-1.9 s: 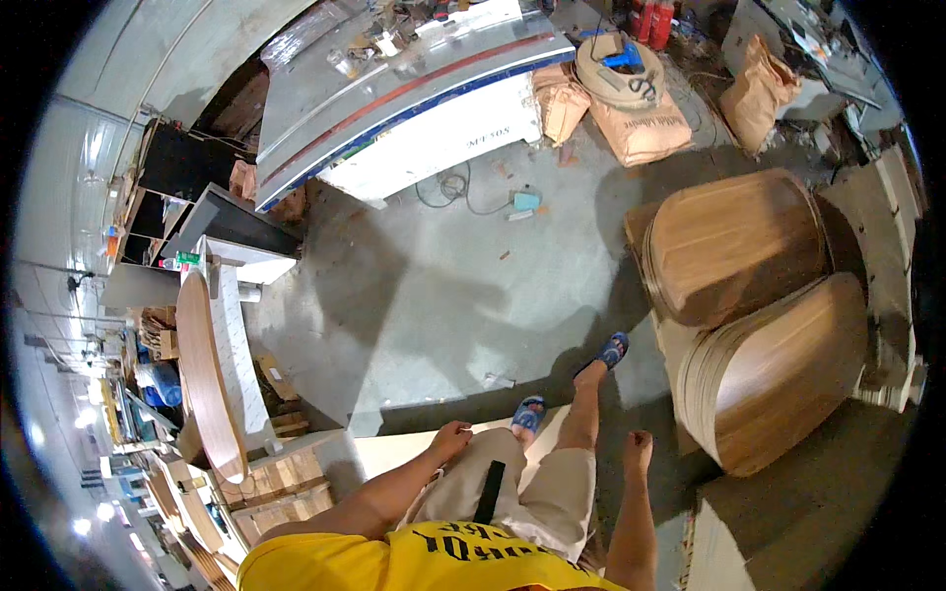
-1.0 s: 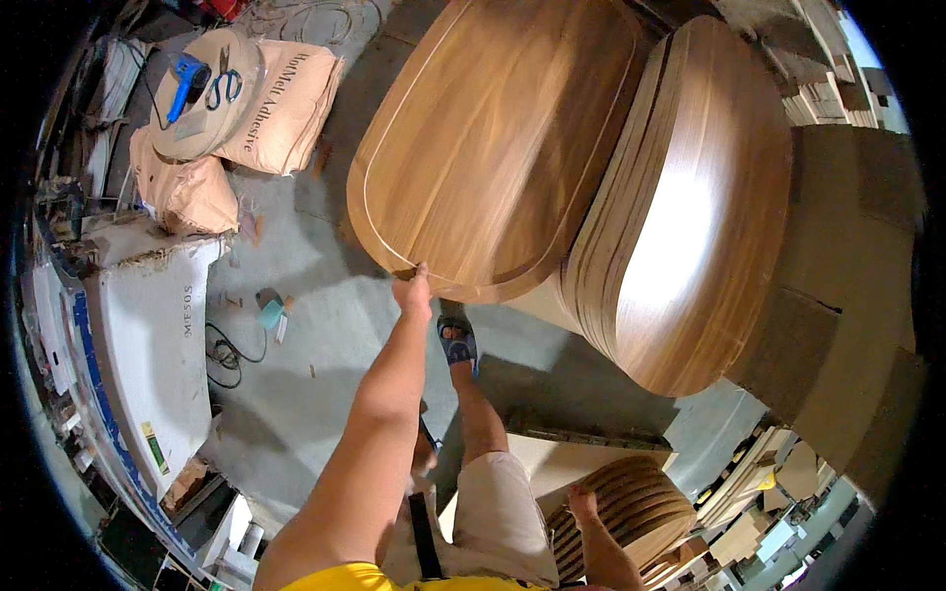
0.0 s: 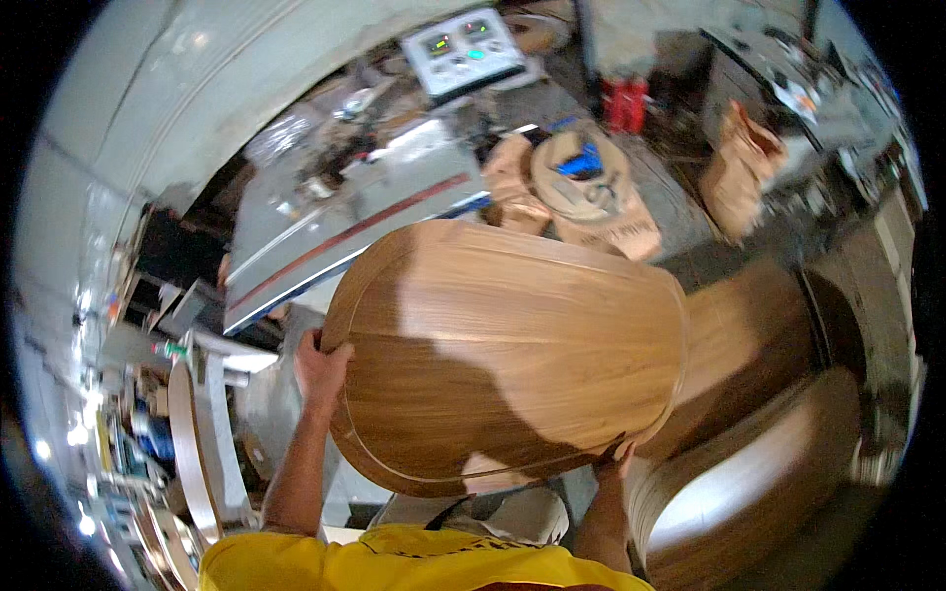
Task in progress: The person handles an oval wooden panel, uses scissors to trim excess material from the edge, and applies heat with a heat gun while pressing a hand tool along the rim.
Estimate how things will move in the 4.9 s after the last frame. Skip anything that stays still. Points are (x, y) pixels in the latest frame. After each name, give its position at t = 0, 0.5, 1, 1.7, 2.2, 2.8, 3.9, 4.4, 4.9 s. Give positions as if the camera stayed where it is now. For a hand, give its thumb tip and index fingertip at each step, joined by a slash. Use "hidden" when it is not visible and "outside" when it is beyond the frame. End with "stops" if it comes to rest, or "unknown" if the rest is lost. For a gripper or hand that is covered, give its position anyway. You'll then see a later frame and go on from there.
oval wooden panel with raised rim: (510, 355) (382, 333) (349, 294) (348, 292) (356, 291) (362, 289) (344, 278) (326, 272) (342, 303)
left hand: (349, 349)/(331, 337) (286, 335)/(283, 333) (286, 310)/(288, 313) (293, 315)/(275, 315) (301, 258)/(288, 246) (304, 248)/(297, 241) (289, 261)/(283, 262) (283, 258)/(272, 249) (306, 236)/(303, 224)
right hand: (637, 440)/(615, 434) (611, 432)/(601, 418) (562, 373)/(564, 373) (561, 372)/(566, 374) (557, 385)/(562, 385) (580, 401)/(570, 387) (560, 354)/(548, 346) (515, 354)/(507, 350) (468, 396)/(463, 386)

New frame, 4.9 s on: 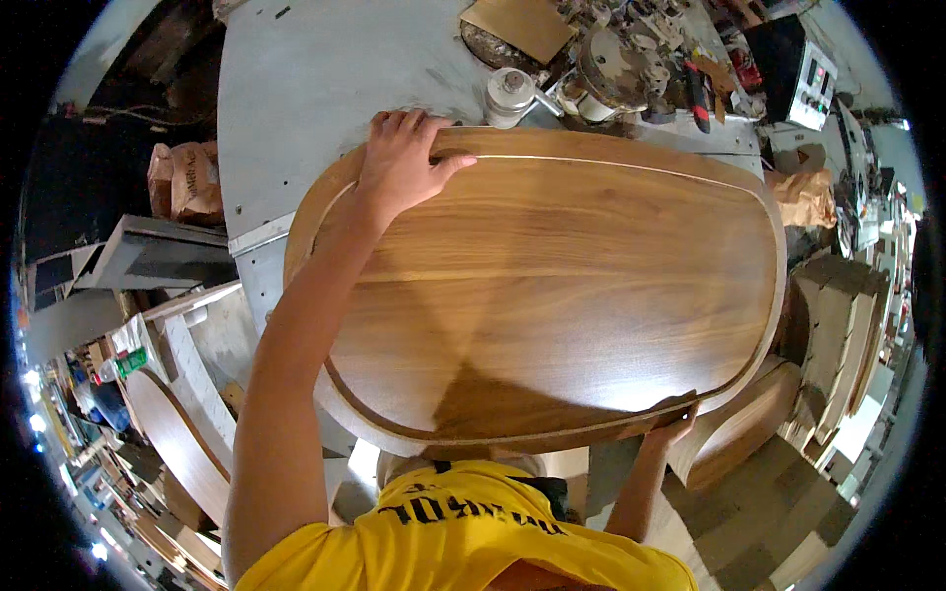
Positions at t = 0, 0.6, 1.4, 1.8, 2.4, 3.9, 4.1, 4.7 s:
oval wooden panel with raised rim: (540, 288) (518, 286) (493, 280) (483, 273) (469, 270) (464, 260) (463, 258) (427, 280)
left hand: (471, 159)/(443, 123) (457, 154)/(427, 117) (446, 155)/(439, 115) (407, 151)/(408, 111) (441, 160)/(432, 115) (344, 152)/(339, 103) (319, 151)/(314, 111) (183, 382)/(166, 386)
right hand: (700, 402)/(692, 391) (695, 424)/(685, 406) (701, 395)/(689, 394) (681, 414)/(667, 410) (673, 401)/(658, 396) (620, 390)/(643, 373) (618, 389)/(642, 370) (621, 364)/(638, 341)

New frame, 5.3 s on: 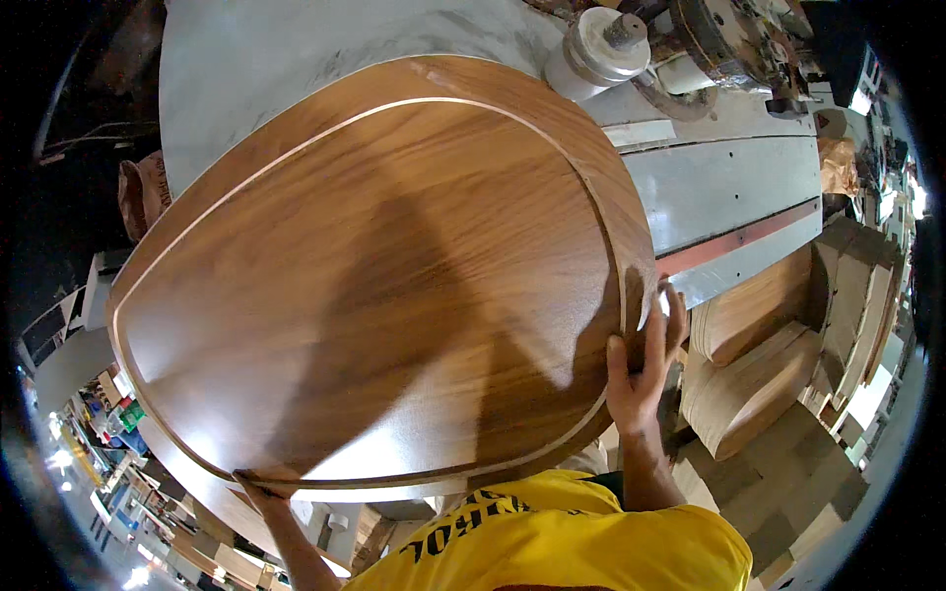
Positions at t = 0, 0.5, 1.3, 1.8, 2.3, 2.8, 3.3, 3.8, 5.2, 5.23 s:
oval wooden panel with raised rim: (392, 278) (387, 276) (372, 277) (366, 283) (356, 286) (343, 298) (363, 298) (356, 297) (395, 365) (397, 364)
left hand: (231, 470)/(256, 474) (255, 496)/(279, 479) (305, 506)/(326, 488) (334, 501)/(346, 482) (343, 514)/(352, 494) (290, 506)/(313, 498) (326, 522)/(345, 504) (347, 520)/(362, 498) (329, 490)/(342, 469) (335, 491)/(348, 470)
right hand: (624, 339)/(650, 297) (617, 307)/(619, 252) (592, 218)/(577, 160) (582, 244)/(598, 186) (582, 172)/(584, 118) (558, 123)/(562, 76) (514, 292)/(550, 241) (509, 234)/(525, 178) (555, 170)/(582, 121) (556, 165)/(582, 117)

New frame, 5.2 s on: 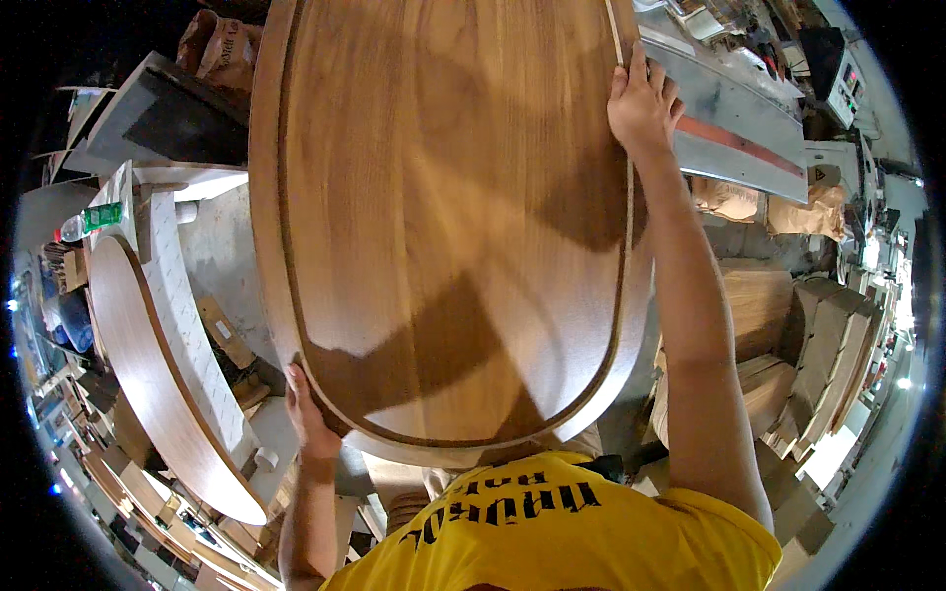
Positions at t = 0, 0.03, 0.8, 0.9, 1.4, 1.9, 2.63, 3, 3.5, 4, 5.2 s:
oval wooden panel with raised rim: (451, 177) (453, 178) (480, 139) (491, 133) (481, 147) (478, 143) (483, 133) (534, 101) (531, 95) (509, 89) (437, 129)
left hand: (289, 368)/(310, 356) (295, 372)/(316, 358) (382, 337)/(363, 333) (388, 330)/(368, 326) (402, 322)/(383, 323) (402, 308)/(375, 327) (374, 136)/(281, 98) (591, 17)/outside (556, 4)/outside outside (136, 243)/(165, 245)
right hand: (617, 70)/(640, 46) (618, 69)/(640, 44) (619, 22)/(640, 7) (625, 22)/(650, 6) (708, 309)/(726, 298) (637, 350)/(633, 348) (658, 302)/(654, 300) (667, 271)/(665, 269) (674, 251)/(672, 252) (599, 298)/(635, 305) (632, 217)/(677, 201)

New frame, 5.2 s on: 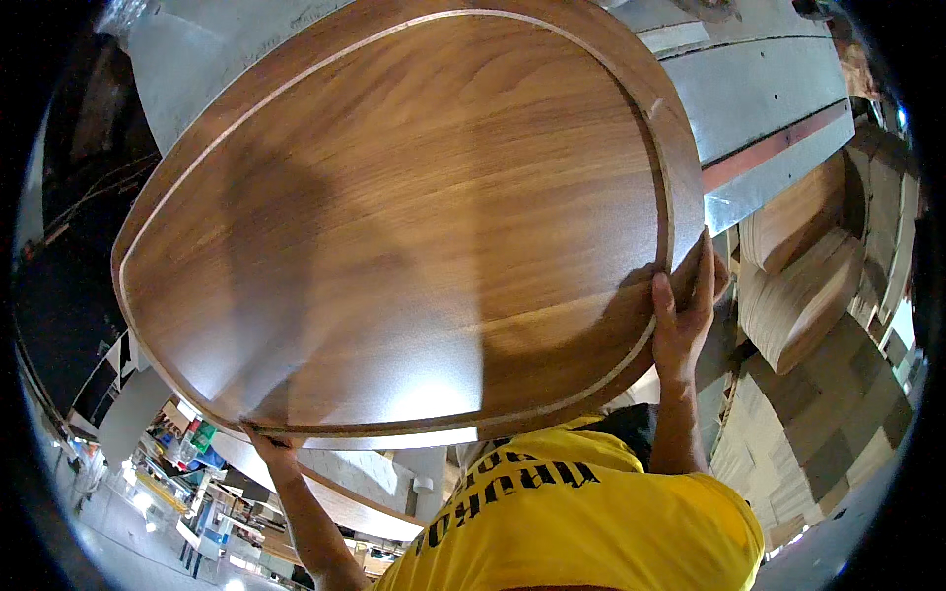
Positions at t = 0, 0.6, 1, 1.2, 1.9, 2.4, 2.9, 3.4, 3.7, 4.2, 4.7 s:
oval wooden panel with raised rim: (421, 222) (413, 219) (414, 228) (419, 226) (407, 232) (389, 229) (381, 247) (376, 237) stops
left hand: (240, 420)/(260, 400) (288, 455)/(306, 442) (320, 457)/(339, 445) (333, 461)/(349, 445) (381, 476)/(392, 449) (403, 476)/(415, 450) (354, 478)/(360, 462) (338, 460)/(351, 444) (352, 468)/(370, 452) (379, 471)/(397, 452) (397, 472)/(414, 452)
right hand: (656, 276)/(705, 233) (652, 230)/(691, 173) (639, 189)/(669, 126) (633, 153)/(659, 89) (622, 171)/(668, 107) (517, 342)/(601, 294) (558, 249)/(622, 205) (551, 208)/(583, 153) (543, 180)/(569, 117) (524, 140)/(588, 91) (515, 90)/(562, 58)

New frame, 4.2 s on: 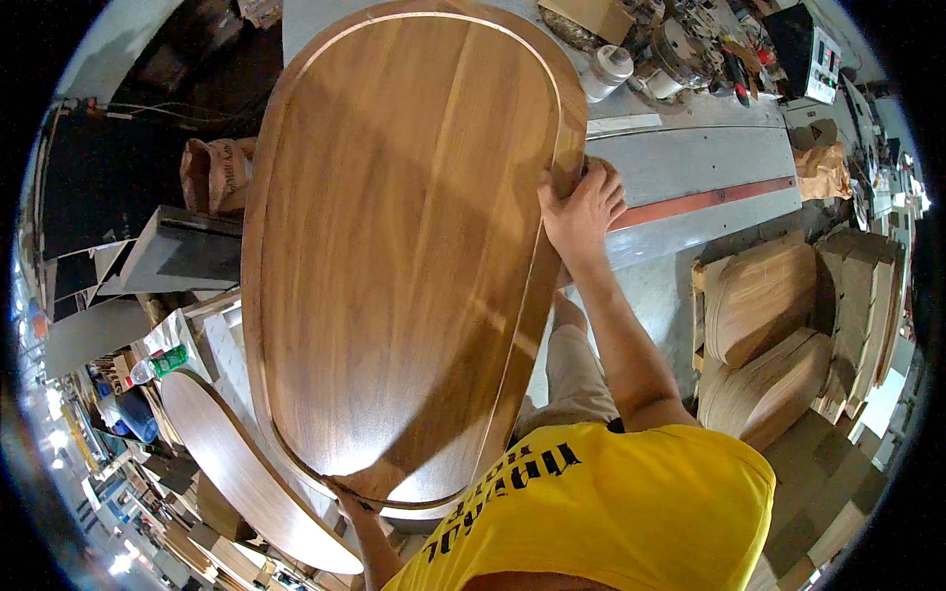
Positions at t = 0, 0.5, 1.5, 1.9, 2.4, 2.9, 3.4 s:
oval wooden panel with raised rim: (406, 236) (409, 235) (398, 250) (334, 287) (127, 345) hidden (838, 420)
left hand: (322, 481)/(345, 470) (343, 483)/(364, 472) (356, 481)/(374, 478) (352, 519)/(362, 510) (234, 456)/(237, 423) (122, 389)/(133, 304) (243, 290)/(275, 233)
right hand: (546, 179)/(593, 156) (547, 146)/(581, 132) (536, 123)/(561, 106) (497, 126)/(516, 112) unknown

